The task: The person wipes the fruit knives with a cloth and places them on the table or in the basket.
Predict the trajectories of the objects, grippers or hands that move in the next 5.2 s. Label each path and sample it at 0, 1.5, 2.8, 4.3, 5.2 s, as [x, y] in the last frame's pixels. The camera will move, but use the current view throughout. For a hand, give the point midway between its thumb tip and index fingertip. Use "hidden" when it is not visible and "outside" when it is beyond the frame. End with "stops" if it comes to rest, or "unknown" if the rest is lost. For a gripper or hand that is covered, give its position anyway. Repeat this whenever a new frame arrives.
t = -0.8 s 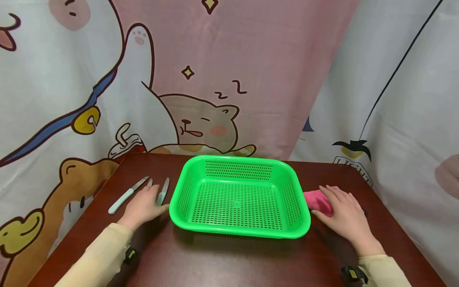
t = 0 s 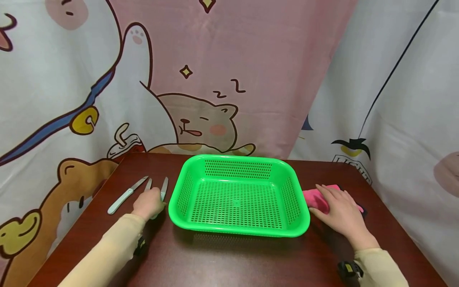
fruit knife with pale mint handle: [162, 196] [154, 164] [188, 174] [230, 176] [235, 188]
pink cloth with black trim: [326, 199] [320, 202] [325, 198] [268, 174] [243, 178]
left hand: [167, 204] [158, 168] [195, 177] [236, 179] [243, 186]
right hand: [319, 198] [312, 196] [323, 193] [268, 166] [246, 173]

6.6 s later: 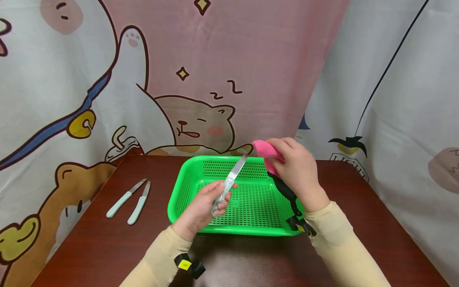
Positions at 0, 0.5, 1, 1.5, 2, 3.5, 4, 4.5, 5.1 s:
fruit knife with pale mint handle: [230, 182] [228, 177] [230, 179] [228, 189] [232, 182] [231, 184] [230, 182] [232, 184] [227, 199]
pink cloth with black trim: [270, 157] [268, 164] [246, 175] [237, 179] [241, 173] [268, 161] [266, 167] [249, 180] [239, 189]
right hand: [273, 150] [270, 155] [250, 168] [242, 174] [245, 168] [270, 155] [269, 161] [253, 174] [243, 182]

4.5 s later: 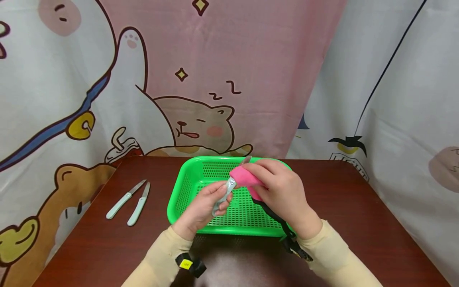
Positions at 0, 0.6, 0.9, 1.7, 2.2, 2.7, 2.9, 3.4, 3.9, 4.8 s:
fruit knife with pale mint handle: [231, 184] [227, 200] [229, 197] [235, 190] [233, 191] [223, 186] [219, 182] [210, 172] [208, 170] [219, 168]
pink cloth with black trim: [248, 180] [238, 189] [240, 187] [259, 170] [273, 168] [288, 170] [292, 170] [297, 172] [297, 171] [285, 173]
left hand: [238, 188] [237, 193] [238, 195] [243, 195] [240, 196] [230, 189] [225, 184] [216, 175] [215, 176] [221, 172]
right hand: [252, 174] [242, 183] [243, 180] [261, 166] [276, 161] [290, 161] [294, 161] [300, 162] [303, 167] [290, 170]

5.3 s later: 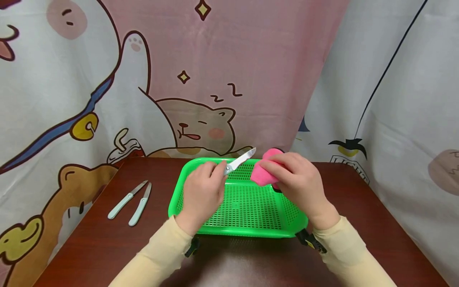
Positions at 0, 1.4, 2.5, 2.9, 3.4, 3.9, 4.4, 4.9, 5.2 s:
pink cloth with black trim: [267, 170] [266, 163] [248, 174] [252, 171] [264, 163] [272, 161] [260, 170] [245, 177] [245, 176]
left hand: [231, 168] [237, 175] [237, 168] [237, 170] [238, 173] [236, 175] [232, 171] [234, 170] [237, 172]
right hand: [271, 169] [272, 159] [253, 169] [256, 167] [269, 159] [277, 156] [264, 166] [252, 173] [252, 172]

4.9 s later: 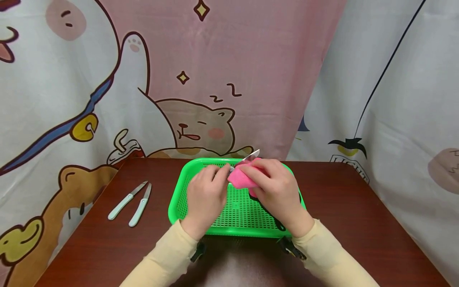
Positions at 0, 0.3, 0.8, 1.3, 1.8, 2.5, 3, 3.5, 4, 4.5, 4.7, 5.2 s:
fruit knife with pale mint handle: [232, 168] [233, 168] [234, 175] [235, 174] [234, 174] [230, 166] [230, 163] [231, 169] [230, 178] [226, 187] [227, 188] [226, 191]
pink cloth with black trim: [245, 177] [244, 176] [254, 171] [267, 165] [284, 162] [310, 173] [318, 185] [316, 190] [317, 193] stops
left hand: [234, 171] [236, 172] [237, 174] [237, 174] [236, 174] [232, 169] [234, 167] [236, 173] [234, 182] [230, 190] [229, 191] [233, 187]
right hand: [252, 173] [251, 172] [259, 166] [273, 160] [288, 155] [316, 166] [325, 178] [322, 183] [323, 186] stops

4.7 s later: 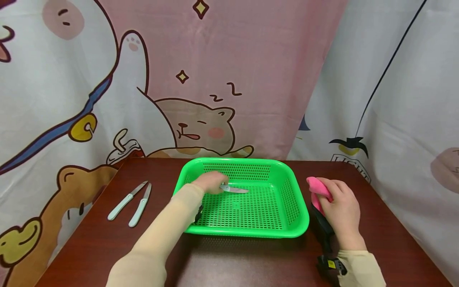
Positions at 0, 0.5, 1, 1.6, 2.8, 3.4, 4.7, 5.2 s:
fruit knife with pale mint handle: [142, 205] [142, 205] [142, 205] [142, 205] [142, 205] [142, 205] [142, 198] [145, 179]
left hand: [230, 191] [233, 187] [236, 171] [216, 162] [152, 200] [150, 209] [144, 204] [149, 182]

